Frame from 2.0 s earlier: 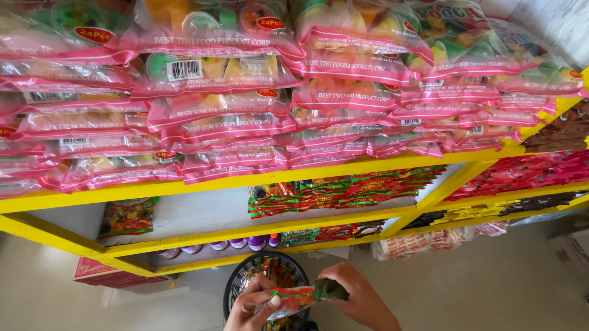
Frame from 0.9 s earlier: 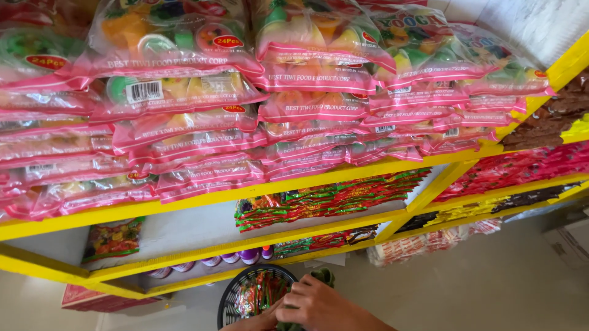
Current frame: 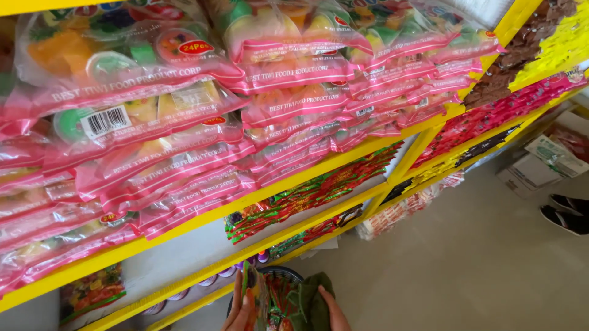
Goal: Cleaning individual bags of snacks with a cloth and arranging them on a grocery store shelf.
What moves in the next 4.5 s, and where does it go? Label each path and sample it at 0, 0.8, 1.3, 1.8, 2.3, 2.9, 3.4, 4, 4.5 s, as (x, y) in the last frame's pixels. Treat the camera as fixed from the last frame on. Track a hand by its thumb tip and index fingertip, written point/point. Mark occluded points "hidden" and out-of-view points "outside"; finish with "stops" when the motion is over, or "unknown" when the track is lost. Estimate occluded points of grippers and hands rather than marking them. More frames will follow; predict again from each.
green and red Frutos candy bag: (255, 299) (301, 311) (281, 302) (293, 301) (325, 295) (313, 305) (307, 308) (313, 305) (308, 303)
dark green cloth: (311, 302) (310, 289) (291, 303) (311, 288) (329, 278) (314, 286) (311, 292) (313, 287) (312, 280)
left hand: (251, 297)/(244, 274) (308, 326)/(297, 285) (279, 308)/(266, 276) (275, 306)/(279, 266) (335, 309)/(320, 266) (327, 318)/(306, 279) (302, 305)/(291, 272) (313, 302)/(298, 267) (298, 290)/(295, 260)
right hand: (323, 288)/(312, 283) (314, 299)/(313, 267) (302, 329)/(292, 307) (319, 297)/(306, 273) (338, 291)/(325, 266) (325, 297)/(309, 266) (327, 327)/(308, 300) (331, 314)/(313, 283) (323, 318)/(305, 287)

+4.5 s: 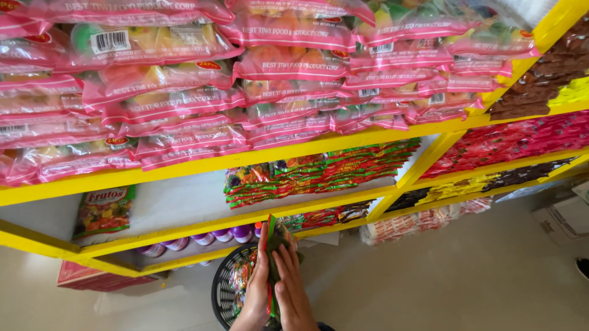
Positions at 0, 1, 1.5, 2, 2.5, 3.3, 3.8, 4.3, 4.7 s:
green and red Frutos candy bag: (270, 267) (284, 262) (276, 260) (272, 267) (270, 271) (253, 280) (236, 272) (246, 284) (237, 273)
dark green cloth: (278, 246) (319, 214) (273, 249) (287, 221) (276, 226) (255, 230) (247, 257) (262, 239) (248, 288)
left hand: (262, 251)/(269, 226) (261, 258)/(284, 251) (248, 255)/(272, 245) (244, 258)/(273, 244) (249, 264)/(276, 250) (227, 280)/(260, 260) (217, 280)/(247, 256) (219, 287)/(250, 260) (205, 278)/(241, 261)
right hand: (278, 281)/(272, 252) (318, 217)/(318, 199) (271, 276)/(260, 259) (294, 231)/(283, 214) (276, 245)/(269, 222) (259, 237)/(247, 214) (255, 295)/(238, 277) (267, 260)/(252, 239) (257, 319)/(235, 303)

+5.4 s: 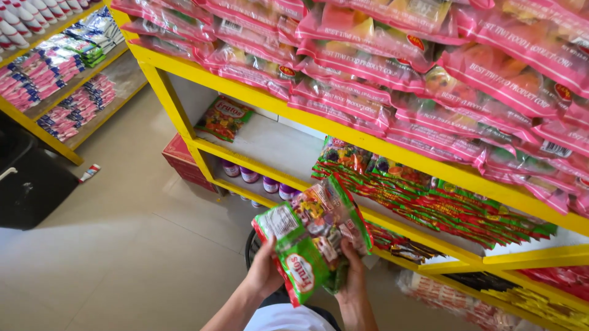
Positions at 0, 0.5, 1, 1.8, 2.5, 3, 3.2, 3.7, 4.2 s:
green and red Frutos candy bag: (310, 237) (304, 234) (304, 260) (318, 234) (304, 277) (317, 253) (315, 237) (300, 245) (304, 230)
dark green cloth: (339, 274) (370, 242) (314, 218) (307, 228) (304, 226) (328, 200) (342, 190) (308, 209) (316, 213)
left hand: (271, 236)/(294, 229) (268, 222)/(279, 203) (296, 241)/(310, 234) (285, 214)/(317, 217) (304, 242)/(313, 253) (311, 251)/(321, 222) (296, 237)/(319, 234) (297, 232)/(315, 218) (296, 233)/(318, 228)
right hand: (347, 243)/(341, 241) (359, 251)/(377, 235) (313, 232)/(324, 205) (298, 255)/(302, 231) (296, 217)/(301, 206) (334, 190)/(337, 185) (350, 197)/(353, 182) (310, 223)/(316, 195) (316, 226)/(323, 199)

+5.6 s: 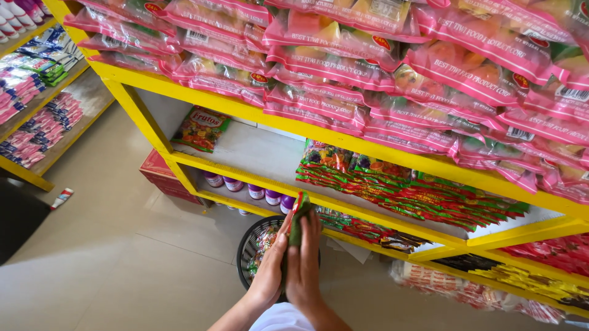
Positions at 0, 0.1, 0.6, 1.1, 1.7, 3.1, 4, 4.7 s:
green and red Frutos candy bag: (291, 234) (293, 238) (281, 239) (273, 238) (274, 237) (285, 248) (281, 257) (280, 255)
dark green cloth: (298, 225) (307, 218) (295, 221) (295, 211) (300, 207) (311, 222) (280, 214) (287, 217)
left hand: (284, 236)/(296, 213) (286, 237)/(299, 214) (267, 233)/(288, 221) (268, 250)/(274, 226) (252, 236)/(273, 222) (261, 250)/(285, 232) (265, 247)/(284, 244) (256, 246)/(284, 234)
right hand: (293, 247)/(304, 219) (306, 230)/(317, 203) (297, 239)/(302, 211) (296, 232)/(296, 208) (303, 213)/(302, 191) (314, 228)/(313, 205) (290, 225)/(287, 204) (293, 216)/(288, 202)

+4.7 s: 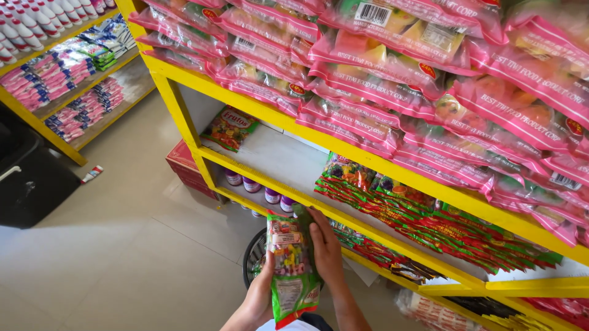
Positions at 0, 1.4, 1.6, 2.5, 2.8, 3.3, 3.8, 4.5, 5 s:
green and red Frutos candy bag: (292, 267) (264, 285) (260, 283) (260, 246) (257, 274) (244, 291) (261, 273) (252, 277) (262, 266)
dark green cloth: (305, 230) (269, 249) (267, 240) (233, 257) (266, 230) (249, 262) (283, 267) (266, 261) (291, 244)
left hand: (270, 254)/(299, 246) (278, 285)/(277, 277) (269, 274)/(275, 249) (232, 254)/(253, 250) (224, 257)/(259, 248) (240, 261)/(255, 281) (265, 274)/(284, 266) (266, 272)/(272, 275) (255, 261)/(272, 259)
right hand: (311, 230)/(307, 214) (279, 266)/(275, 254) (278, 252)/(273, 242) (236, 278)/(234, 269) (268, 237)/(269, 233) (238, 261)/(247, 233) (277, 257)/(290, 240) (254, 269)/(269, 239) (272, 254)/(287, 226)

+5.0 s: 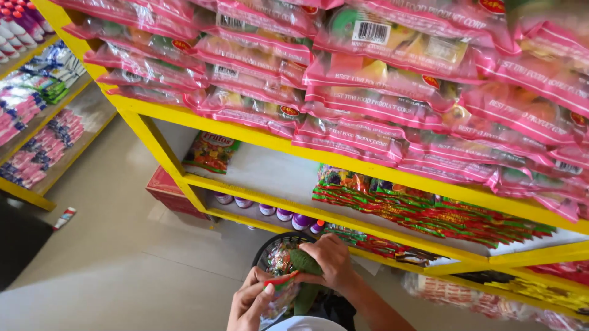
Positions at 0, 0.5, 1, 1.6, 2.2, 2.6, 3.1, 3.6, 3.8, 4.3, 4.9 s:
green and red Frutos candy bag: (281, 294) (282, 312) (274, 304) (236, 300) (226, 294) (234, 300) (256, 300) (271, 305) (244, 285) (262, 294) (273, 296)
dark green cloth: (306, 267) (296, 279) (287, 268) (289, 275) (233, 312) (258, 302) (279, 300) (270, 267) (243, 287) (256, 259) (267, 254)
left hand: (271, 290)/(288, 283) (277, 321)/(293, 285) (275, 312)/(283, 281) (214, 313)/(239, 290) (227, 318)/(245, 291) (220, 324)/(236, 286) (247, 314)/(271, 287) (242, 305)/(269, 277) (230, 302)/(254, 276) (238, 307)/(260, 279) (255, 310)/(275, 282)
right hand: (289, 280)/(299, 248) (289, 287)/(289, 261) (281, 279)/(281, 253) (315, 268)/(301, 242) (236, 314)/(222, 293) (248, 281)/(236, 259) (254, 256)/(245, 239) (274, 253)/(267, 232) (249, 305)/(240, 282) (263, 265)/(254, 249) (271, 255)/(261, 238)

